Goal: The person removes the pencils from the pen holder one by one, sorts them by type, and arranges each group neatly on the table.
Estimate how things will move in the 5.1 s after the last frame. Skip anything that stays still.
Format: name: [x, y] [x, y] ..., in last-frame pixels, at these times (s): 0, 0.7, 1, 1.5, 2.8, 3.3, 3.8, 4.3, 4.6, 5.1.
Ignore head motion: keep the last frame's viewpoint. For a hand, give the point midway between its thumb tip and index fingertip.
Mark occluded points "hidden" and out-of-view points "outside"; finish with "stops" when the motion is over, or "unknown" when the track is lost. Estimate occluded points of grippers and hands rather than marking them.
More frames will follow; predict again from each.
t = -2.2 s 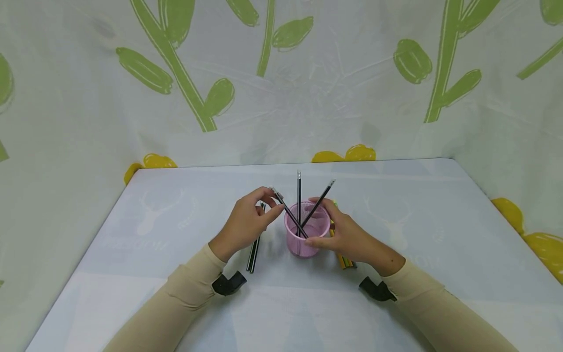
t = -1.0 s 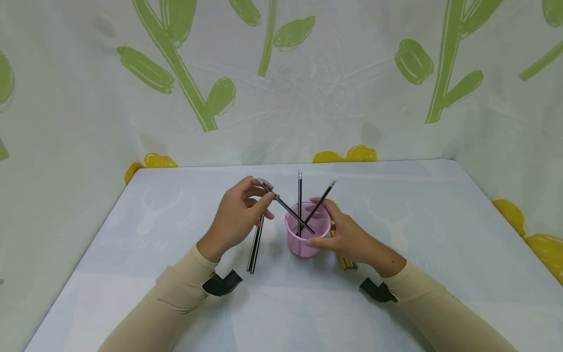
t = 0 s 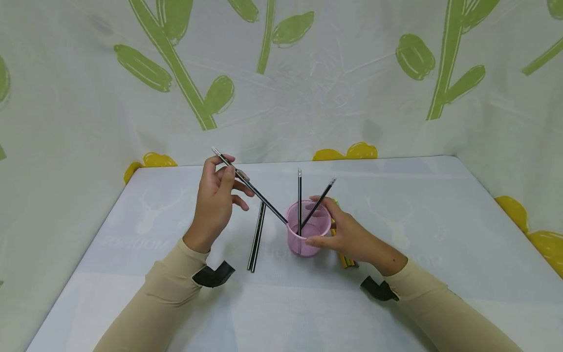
black striped pencil: [250, 186] [250, 202] [248, 205] [250, 216] [252, 228] [251, 230] [253, 232] [252, 232] [252, 232] hidden
left hand: [232, 163] [244, 171] [248, 179] [253, 192] [255, 207] [256, 209] [257, 212] [261, 196] [271, 189] [288, 188]

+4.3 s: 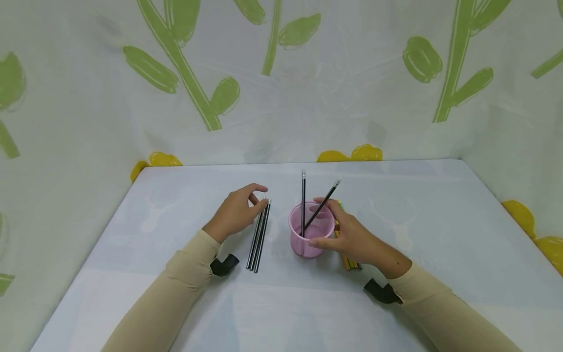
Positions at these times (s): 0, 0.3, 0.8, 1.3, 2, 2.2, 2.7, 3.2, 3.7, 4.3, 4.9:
black striped pencil: [304, 209] [304, 209] [304, 209] [304, 209] [304, 209] [304, 209] [303, 209] [303, 209] [302, 207] [300, 203] [291, 191]
left hand: [266, 197] [276, 191] [293, 189] [301, 196] [302, 200] [302, 200] [301, 201] [301, 201] [300, 197] [298, 192] [286, 180]

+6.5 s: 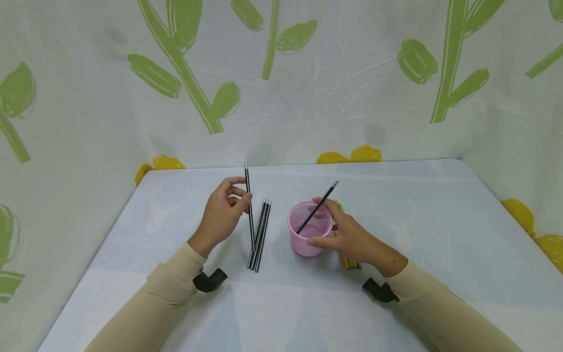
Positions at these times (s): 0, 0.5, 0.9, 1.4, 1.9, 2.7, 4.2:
black striped pencil: [250, 206] [250, 222] [251, 226] [252, 230] [252, 232] [254, 233] hidden
left hand: [248, 188] [252, 202] [254, 207] [255, 211] [257, 214] [258, 216] [303, 206]

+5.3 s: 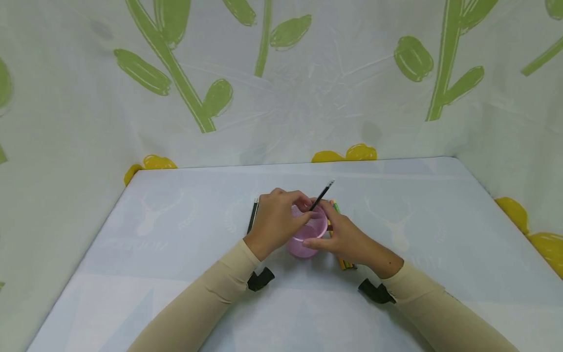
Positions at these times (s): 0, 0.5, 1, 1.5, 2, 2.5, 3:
black striped pencil: [312, 207] [312, 205] [311, 206] [303, 194] [252, 173] [236, 211] [241, 233]
left hand: [312, 211] [310, 211] [309, 211] [301, 196] [249, 166] [234, 194] [242, 213]

